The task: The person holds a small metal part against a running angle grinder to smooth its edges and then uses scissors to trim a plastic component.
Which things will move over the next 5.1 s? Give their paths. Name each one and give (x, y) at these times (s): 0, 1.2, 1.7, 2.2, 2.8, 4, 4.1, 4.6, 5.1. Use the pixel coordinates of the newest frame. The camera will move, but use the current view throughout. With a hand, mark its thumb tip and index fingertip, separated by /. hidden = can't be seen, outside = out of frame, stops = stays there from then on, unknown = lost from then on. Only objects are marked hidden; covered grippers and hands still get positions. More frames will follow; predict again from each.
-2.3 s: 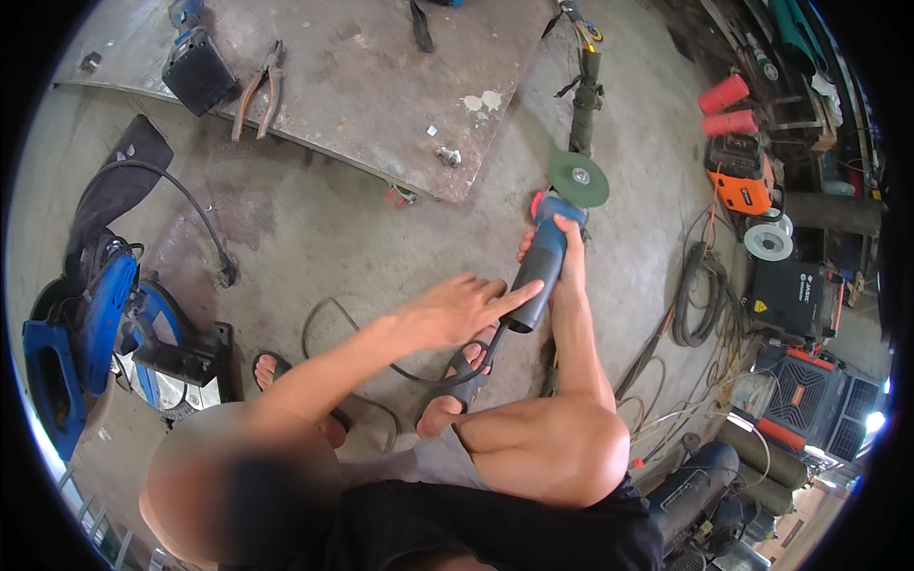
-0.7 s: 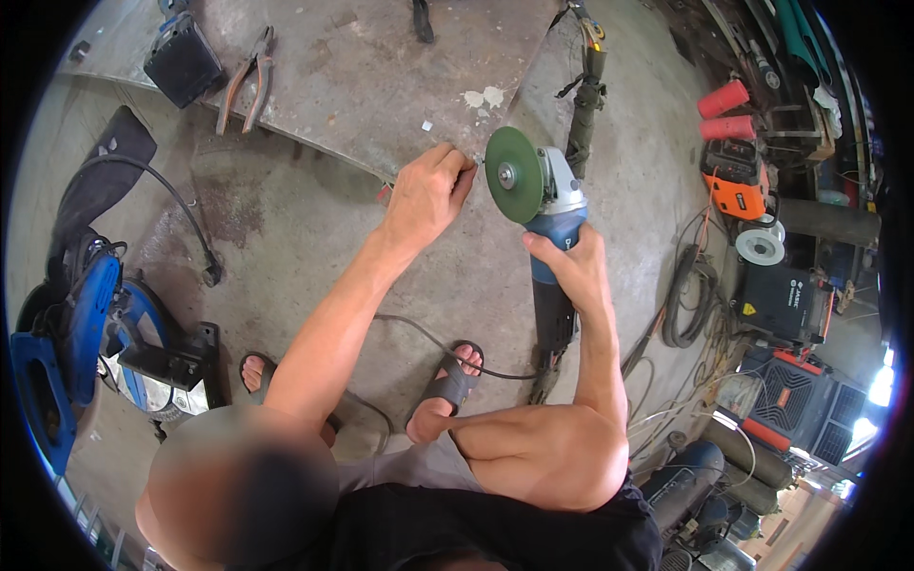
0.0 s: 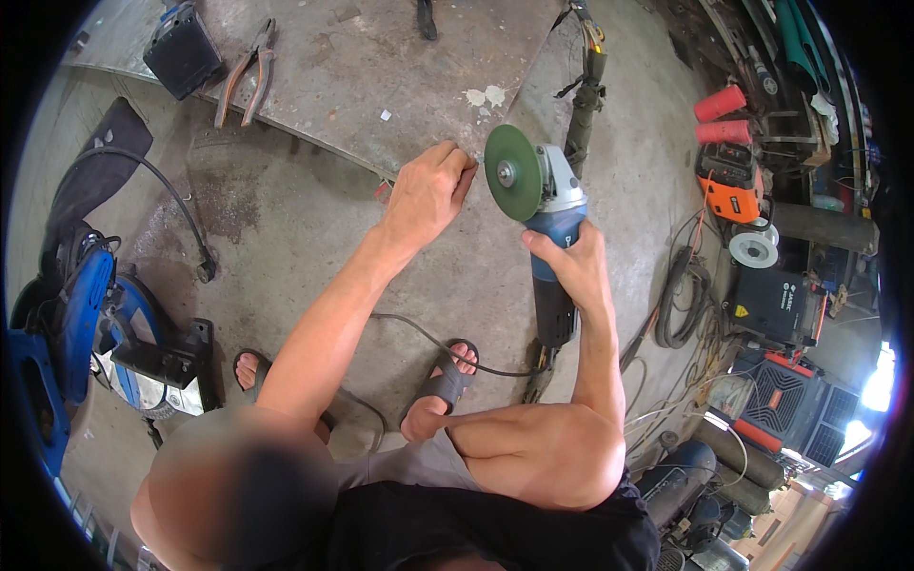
blue angle grinder with green disc: (553, 227) (554, 222) (553, 220) (572, 221) (562, 236) (554, 247) (558, 251) (551, 261) (546, 254)
small silver metal part: hidden hidden hidden (477, 158) (459, 151) (447, 152) (455, 159) (475, 167) (476, 166)
left hand: (472, 172)/(465, 170) (468, 174)/(467, 171) (474, 172)/(466, 173) (467, 170)/(465, 164) (458, 162)/(454, 154) (440, 149)/(458, 135) (447, 152)/(463, 143) (477, 157)/(478, 151) (476, 158)/(479, 153)
right hand: (531, 236)/(548, 227) (533, 230)/(549, 223) (531, 230)/(546, 219) (550, 225)/(557, 219) (547, 240)/(552, 232) (535, 257)/(546, 250) (537, 261)/(547, 253) (531, 273)/(543, 260) (526, 263)/(541, 247)

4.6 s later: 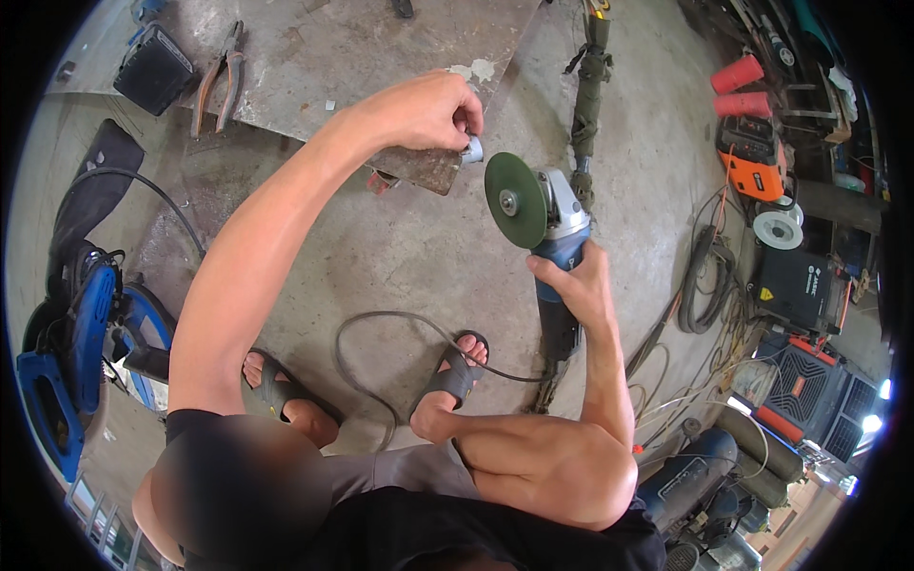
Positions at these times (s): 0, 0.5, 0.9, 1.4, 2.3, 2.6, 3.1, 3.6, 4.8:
blue angle grinder with green disc: (557, 248) (551, 240) (552, 233) (555, 231) (555, 229) (556, 228) (555, 228) (554, 231) (511, 221)
small silver metal part: (470, 148) (470, 147) (470, 144) (471, 142) (471, 146) (470, 146) (471, 147) (470, 147) (439, 133)
left hand: (465, 138)/(467, 131) (464, 139)/(468, 134) (462, 138)/(468, 134) (462, 137)/(468, 135) (461, 135)/(468, 134) (461, 134)/(469, 133) (460, 134)/(468, 133) (464, 135)/(470, 131) (475, 326)/(517, 314)
right hand: (533, 262)/(549, 246) (527, 252)/(546, 233) (527, 247)/(547, 227) (528, 244)/(547, 225) (528, 243)/(548, 222) (529, 243)/(549, 223) (528, 243)/(548, 224) (528, 247)/(548, 229) (522, 209)/(486, 221)

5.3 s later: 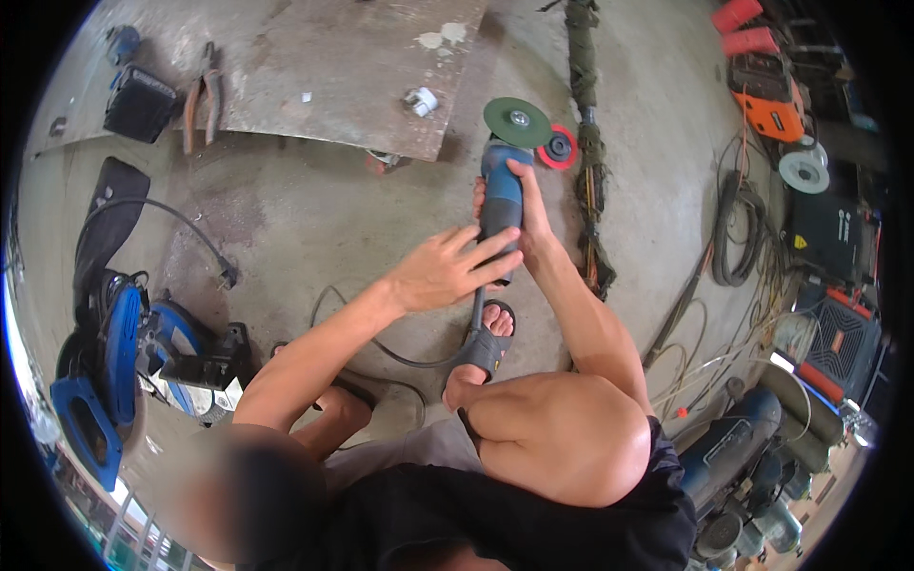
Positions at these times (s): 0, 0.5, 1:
left hand: (493, 285)/(519, 256) (497, 283)/(516, 246) (483, 272)/(492, 221)

